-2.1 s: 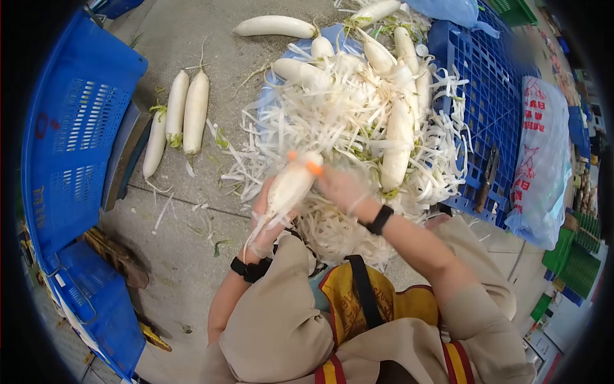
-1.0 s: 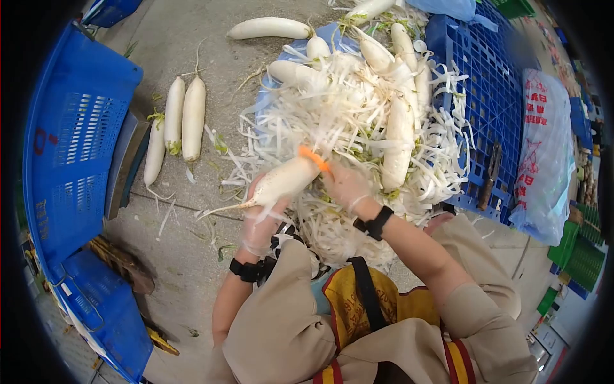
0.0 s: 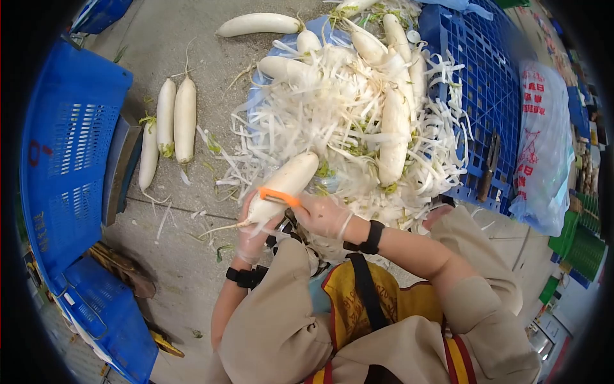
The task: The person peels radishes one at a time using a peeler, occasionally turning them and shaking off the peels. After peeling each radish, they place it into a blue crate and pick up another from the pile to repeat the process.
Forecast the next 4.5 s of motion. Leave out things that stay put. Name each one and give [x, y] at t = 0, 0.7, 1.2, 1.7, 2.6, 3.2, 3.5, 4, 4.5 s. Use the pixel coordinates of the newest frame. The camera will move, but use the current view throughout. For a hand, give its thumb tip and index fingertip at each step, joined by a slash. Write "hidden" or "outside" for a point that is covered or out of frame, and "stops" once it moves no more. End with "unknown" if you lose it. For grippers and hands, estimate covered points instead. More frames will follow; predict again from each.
orange peeler: [280, 197] [311, 161] [319, 154] [309, 160] [292, 180] [308, 163] [326, 154] [327, 155] [297, 185]
left hand: [281, 217]/[265, 195] [273, 219]/[258, 196] [265, 216]/[265, 209] [288, 218]/[269, 190] [283, 223]/[272, 192] [281, 224]/[269, 195] [285, 226]/[273, 197] [288, 219]/[273, 187] [293, 218]/[280, 187]
right hand: [297, 205]/[301, 204] [320, 173]/[323, 176] [324, 165]/[329, 169] [320, 176]/[327, 176] [304, 195]/[309, 193] [314, 183]/[325, 183] [330, 162]/[338, 164] [334, 164]/[340, 168] [313, 195]/[320, 196]

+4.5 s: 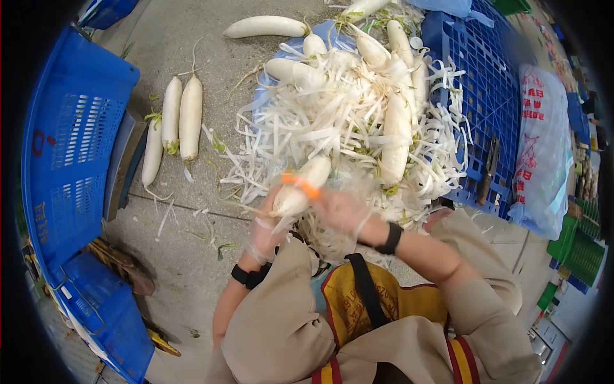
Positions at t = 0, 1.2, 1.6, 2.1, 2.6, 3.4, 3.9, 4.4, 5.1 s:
orange peeler: [301, 184] [333, 159] [306, 178] [322, 169] [298, 193] [318, 170] [326, 161] [315, 175] [339, 168]
left hand: [296, 216]/[284, 185] [283, 206]/[271, 187] [295, 213]/[278, 188] [296, 213]/[277, 189] [300, 215]/[281, 190] [301, 218]/[284, 191] [296, 217]/[281, 192] [296, 218]/[282, 193] [289, 219]/[269, 191]
right hand: [317, 194]/[324, 196] [336, 170]/[342, 173] [316, 188]/[320, 192] [323, 184]/[327, 189] [308, 210]/[310, 197] [321, 179]/[328, 182] [329, 169]/[336, 174] [320, 186]/[326, 189] [347, 182]/[352, 181]

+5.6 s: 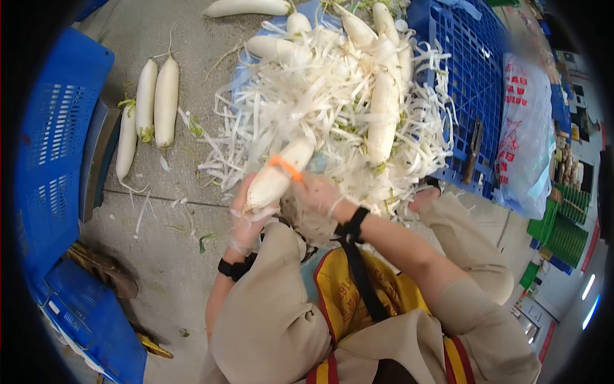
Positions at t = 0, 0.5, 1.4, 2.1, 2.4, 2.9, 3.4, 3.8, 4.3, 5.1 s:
orange peeler: [286, 168] [304, 148] [430, 126] [361, 147] stops
slotted knife with wooden handle: [473, 151] [473, 151] [473, 151] [334, 150] [292, 170] [302, 149] [288, 172] [293, 158] [285, 172] [414, 105]
right hand: [296, 183]/[302, 183] [313, 163]/[316, 166] [417, 138]/[420, 138] [358, 188]/[358, 175] [321, 194]/[321, 189] [338, 164]/[341, 161] [323, 189]/[325, 185] [332, 169]/[332, 164] [323, 190]/[327, 185] [409, 139]/[418, 132]

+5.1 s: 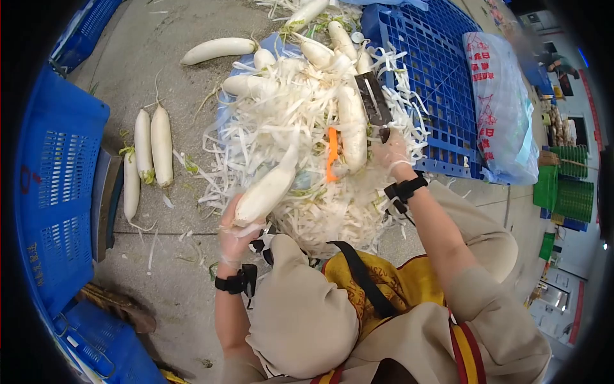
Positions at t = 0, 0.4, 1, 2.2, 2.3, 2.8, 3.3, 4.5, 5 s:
white radish with long thin root: [266, 191] [265, 194] [267, 191] [265, 189] [263, 189] [265, 188] [268, 191] [270, 171] [212, 161]
orange peeler: [331, 153] [331, 144] [304, 169] [276, 177] [268, 186] [250, 207] [295, 156] [295, 158] [339, 143]
left hand: [261, 221]/[245, 198] [262, 221]/[245, 199] [266, 221]/[247, 200] [266, 215]/[243, 194] [268, 214]/[250, 197] [270, 209]/[251, 191] [271, 213]/[251, 194] [283, 182]/[268, 161] [209, 170]/[217, 155]
right hand: [378, 138]/[385, 130] [324, 164]/[331, 160] [322, 192]/[321, 187] [288, 192]/[292, 189] [283, 197]/[288, 196] [272, 216]/[276, 210] [297, 171]/[303, 168] [302, 170]/[309, 172] [345, 154]/[347, 149]

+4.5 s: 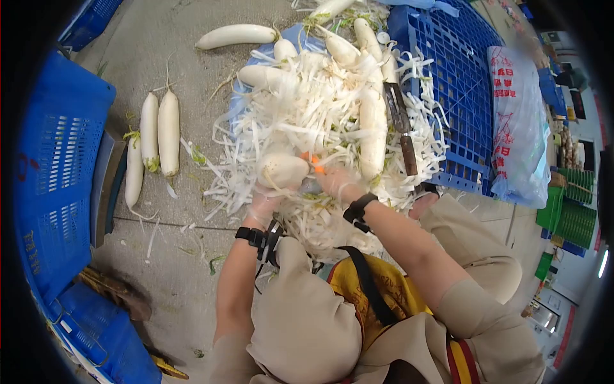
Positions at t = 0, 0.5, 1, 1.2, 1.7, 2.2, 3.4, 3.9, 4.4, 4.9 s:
white radish with long thin root: [283, 172] [223, 160] [193, 376] outside [302, 347] [324, 354] outside [331, 376] [343, 349] outside
orange peeler: [313, 163] [352, 146] [309, 372] [466, 332] [416, 204] [396, 299] [490, 223] [429, 351] [478, 270] [467, 245]
left hand: [296, 185]/[282, 160] [219, 170]/[229, 153] outside/[188, 338] outside [286, 365]/[316, 325] [339, 360]/[323, 325] outside/[365, 371] outside/[329, 348] [312, 349]/outside [283, 381]/outside
right hand: [317, 174]/[323, 175] [364, 163]/[366, 156] [403, 365]/[404, 343] [456, 337]/[462, 316] [454, 246]/[456, 218] [431, 309]/[437, 281] [485, 262]/[489, 242] [457, 342]/[460, 314] [466, 305]/[471, 274] [469, 294]/[446, 261]

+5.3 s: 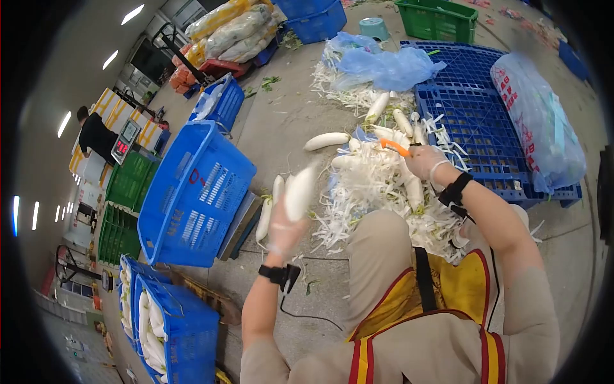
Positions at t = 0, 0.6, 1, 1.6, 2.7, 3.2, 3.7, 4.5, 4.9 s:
orange peeler: [394, 147] [415, 183] [405, 189] [404, 196] hidden [407, 210] [407, 210] [373, 175] [406, 114]
slotted knife with wooden handle: [424, 163] [424, 163] [424, 163] [424, 163] [361, 188] [407, 179] [451, 167] stops
thick white radish with green stub: [413, 185] [413, 185] [413, 185] [398, 200] [356, 209] [348, 215] [326, 204] [326, 166] [378, 143]
left hand: [304, 214]/[294, 190] [222, 170]/[228, 160] [308, 206]/[313, 208] [340, 202]/[342, 202] [364, 206]/[359, 192] [352, 212]/[347, 190] [314, 184]/[317, 182] [339, 167]/[324, 147] [358, 181]/[362, 138]
right hand: [405, 161]/[409, 159] [427, 191]/[425, 189] [405, 190]/[416, 192] [395, 197]/[392, 204] [386, 198]/[391, 193] [422, 188]/[426, 188] [433, 185]/[435, 179] [371, 170]/[362, 192] [399, 120]/[374, 122]

